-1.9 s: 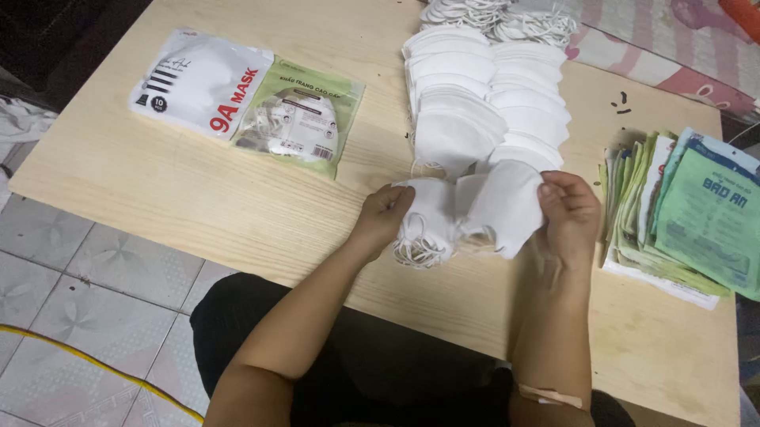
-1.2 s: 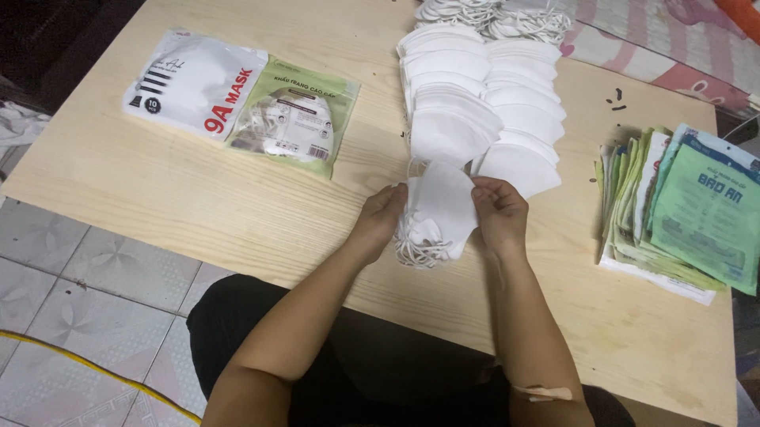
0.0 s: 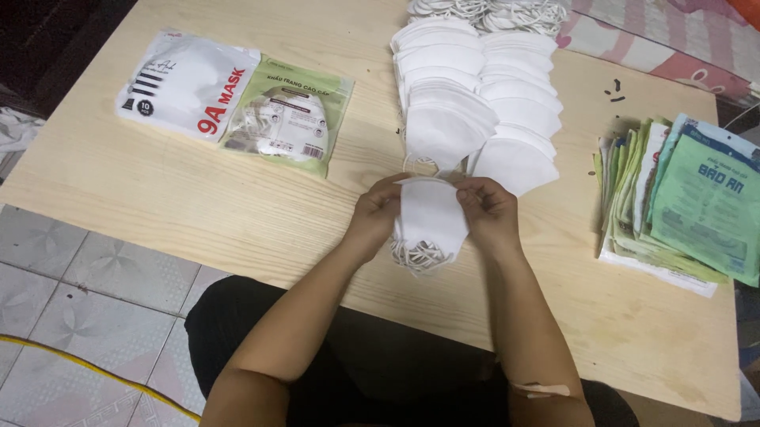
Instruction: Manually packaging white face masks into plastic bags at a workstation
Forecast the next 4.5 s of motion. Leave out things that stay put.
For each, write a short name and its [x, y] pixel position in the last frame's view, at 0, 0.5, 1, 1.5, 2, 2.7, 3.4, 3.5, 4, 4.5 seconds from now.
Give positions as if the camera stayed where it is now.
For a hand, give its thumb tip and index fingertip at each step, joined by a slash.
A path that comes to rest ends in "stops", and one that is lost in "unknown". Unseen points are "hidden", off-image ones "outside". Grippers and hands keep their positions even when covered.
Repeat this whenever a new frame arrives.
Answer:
white face mask: [517, 165] [507, 164] [530, 157] [443, 209] [434, 209] [437, 211] [432, 212] hidden hidden hidden
white face mask: hidden hidden hidden [511, 153] [511, 153] [507, 157] [499, 176] [467, 189] [428, 203] [431, 205]
left hand: [402, 198]/[416, 193] [409, 190]/[417, 190] [404, 189]/[408, 185] [399, 179]/[414, 183] [404, 185]/[415, 181] [407, 184]/[417, 184] [407, 188]/[417, 189] [403, 187]/[413, 188] [388, 177]/[408, 182] [405, 187]/[411, 183]
right hand: [458, 192]/[455, 184] [515, 175]/[539, 152] [559, 166]/[570, 165] [474, 191]/[479, 188] [467, 189]/[470, 189] [506, 173]/[551, 139] [526, 170]/[538, 151] [492, 185]/[495, 165] [456, 205]/[451, 179] [474, 156]/[482, 134]

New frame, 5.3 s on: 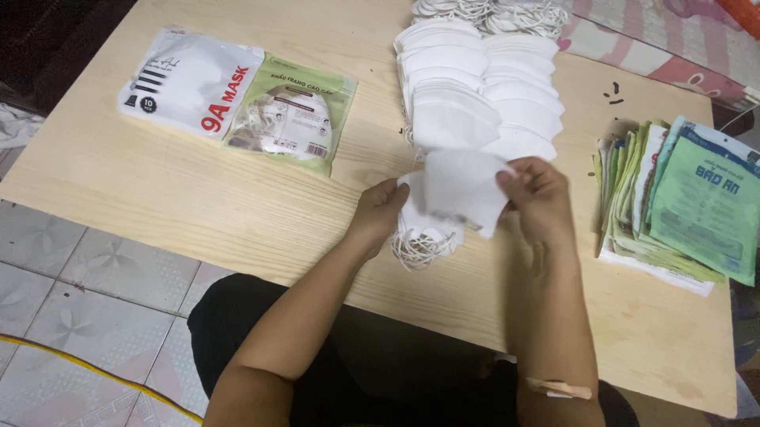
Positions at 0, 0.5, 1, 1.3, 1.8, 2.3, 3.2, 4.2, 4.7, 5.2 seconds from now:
white face mask: [465, 189] [438, 209] [438, 207] hidden hidden hidden hidden hidden hidden hidden
white face mask: [452, 122] [452, 122] [449, 135] [483, 162] [439, 211] [442, 213] [444, 214] hidden hidden hidden
white face mask: hidden hidden hidden hidden [450, 125] [450, 125] [448, 129] [448, 209] [447, 204] [445, 214]
left hand: [406, 185]/[415, 184] [414, 187]/[419, 183] [419, 197]/[413, 166] [411, 197]/[420, 188] [415, 187]/[422, 189] [419, 187]/[423, 190] [420, 190]/[423, 194] [408, 181]/[421, 188] [409, 181]/[421, 190] [404, 177]/[415, 188]
right hand: [502, 174]/[507, 170] [479, 154]/[484, 145] [480, 132]/[482, 130] [517, 149]/[525, 145] [467, 179]/[468, 177] [473, 128]/[484, 106] [491, 124]/[492, 130] [482, 187]/[480, 181] [488, 189]/[484, 181] [479, 193]/[475, 188]

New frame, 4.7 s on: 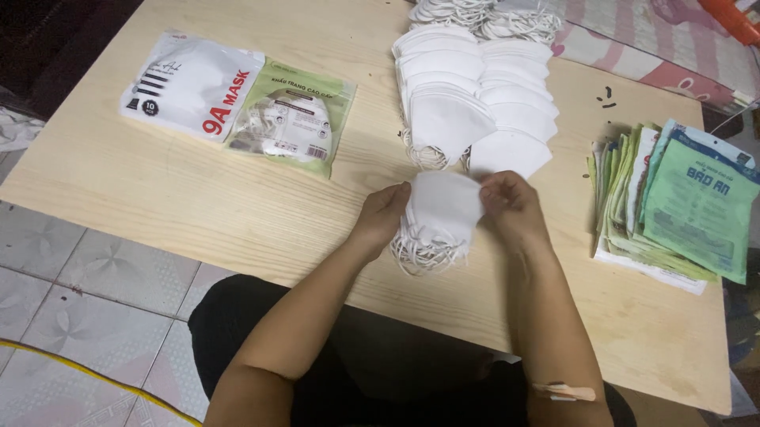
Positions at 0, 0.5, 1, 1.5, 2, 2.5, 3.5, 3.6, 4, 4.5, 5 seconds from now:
white face mask: [450, 126] [450, 126] [450, 126] [444, 131] [516, 147] [525, 169] [503, 166] [503, 166] [503, 165] [525, 178] [454, 212]
left hand: [409, 182]/[420, 191] [404, 178]/[415, 190] [416, 200]/[427, 186] [416, 203]/[427, 199] [416, 207]/[427, 206] [415, 204]/[427, 200] [417, 197]/[421, 198] [415, 198]/[418, 195] [422, 199]/[423, 192] [414, 200]/[423, 195] [403, 190]/[419, 192]
right hand: [486, 190]/[483, 182] [477, 194]/[474, 189] [470, 143]/[483, 123] [480, 123]/[485, 119] [555, 153]/[570, 149] [570, 167]/[581, 162] [516, 182]/[536, 167] [514, 178]/[539, 162] [522, 176]/[541, 168] [558, 175]/[572, 159] [480, 194]/[485, 189]

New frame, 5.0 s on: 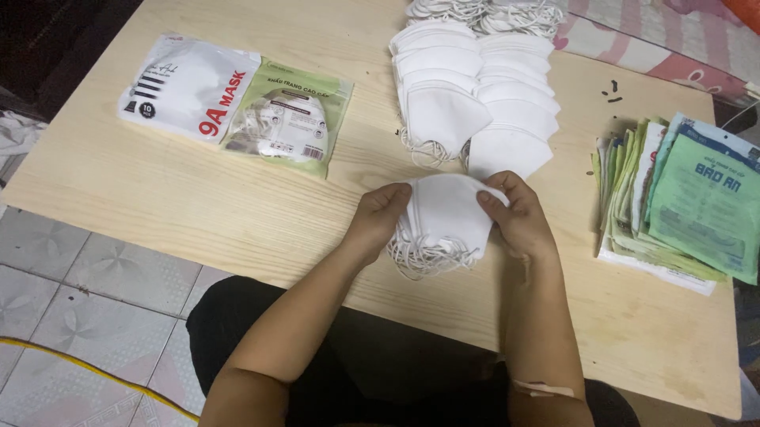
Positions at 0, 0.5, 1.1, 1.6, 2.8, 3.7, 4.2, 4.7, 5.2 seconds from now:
white face mask: [455, 211] [463, 201] [465, 208] [442, 201] hidden hidden hidden hidden hidden
white face mask: hidden hidden hidden hidden [447, 156] [429, 219] stops
white face mask: hidden hidden hidden hidden hidden [461, 162] [461, 162] [474, 168] [480, 176]
right hand: [482, 193]/[486, 187] [500, 181]/[509, 179] [502, 183]/[511, 175] [495, 176]/[489, 179] [466, 155]/[475, 133] [451, 202]/[454, 196] [481, 174]/[498, 152] [512, 170]/[520, 168] [533, 171]/[533, 173]

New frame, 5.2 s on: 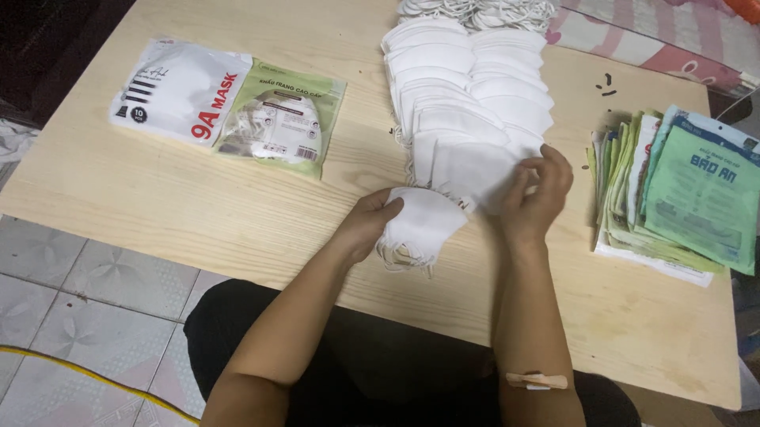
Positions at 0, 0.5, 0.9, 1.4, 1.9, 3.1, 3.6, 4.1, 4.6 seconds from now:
white face mask: [474, 173] [430, 205] [419, 209] [426, 211] hidden hidden hidden hidden hidden
white face mask: hidden [467, 160] [467, 160] [460, 170] [438, 205] [426, 211] hidden hidden hidden
white face mask: hidden hidden hidden hidden [467, 157] [497, 169] [434, 204] [423, 211] [424, 213]
left hand: [406, 199]/[412, 194] [396, 185]/[403, 181] [393, 187]/[401, 183] [397, 192]/[403, 186] [395, 189]/[403, 186] [396, 195]/[402, 189] [392, 189]/[400, 186] [398, 193]/[404, 189] [400, 195]/[406, 190]
right hand: [526, 167]/[526, 169] [467, 180]/[468, 171] [455, 189]/[453, 187] [490, 179]/[493, 176] [471, 187]/[477, 184] [534, 167]/[540, 169] [464, 184]/[470, 179] [473, 172]/[489, 153] [495, 167]/[494, 166]

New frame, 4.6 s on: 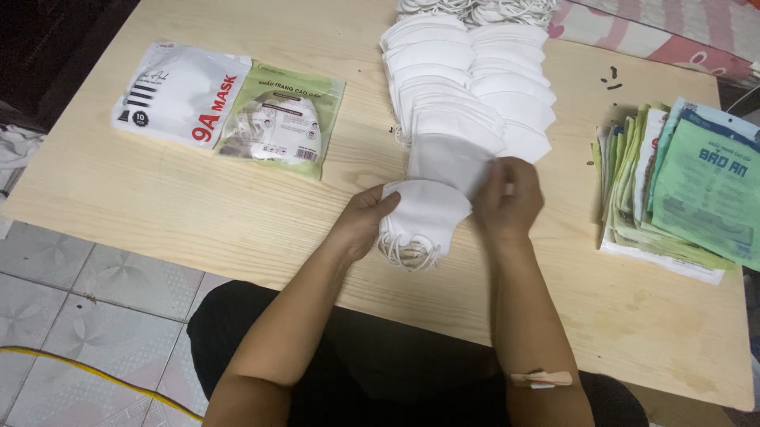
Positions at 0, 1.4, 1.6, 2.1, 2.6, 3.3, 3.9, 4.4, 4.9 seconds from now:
small stack of white face masks: [422, 221] [421, 223] [421, 223] [419, 223] [421, 221] [417, 223] [421, 221] [435, 234] [430, 243]
white face mask: [452, 163] [427, 212] [427, 214] hidden hidden hidden hidden hidden hidden
white face mask: hidden [443, 162] [464, 156] [431, 208] [427, 211] hidden hidden hidden hidden
white face mask: hidden hidden hidden [447, 152] [446, 159] [469, 181] [426, 212] [442, 224] [441, 233]
left hand: [402, 194]/[409, 189] [402, 197]/[406, 191] [402, 198]/[406, 192] [395, 186]/[404, 188] [402, 195]/[407, 190] [401, 198]/[405, 192] [405, 194]/[402, 182] [412, 207]/[422, 185] [412, 228]/[422, 206]
right hand: [499, 164]/[498, 163] [478, 174]/[488, 170] [514, 165]/[521, 166] [472, 193]/[476, 189] [466, 182]/[484, 171] [511, 170]/[518, 169] [456, 196]/[461, 195] unknown

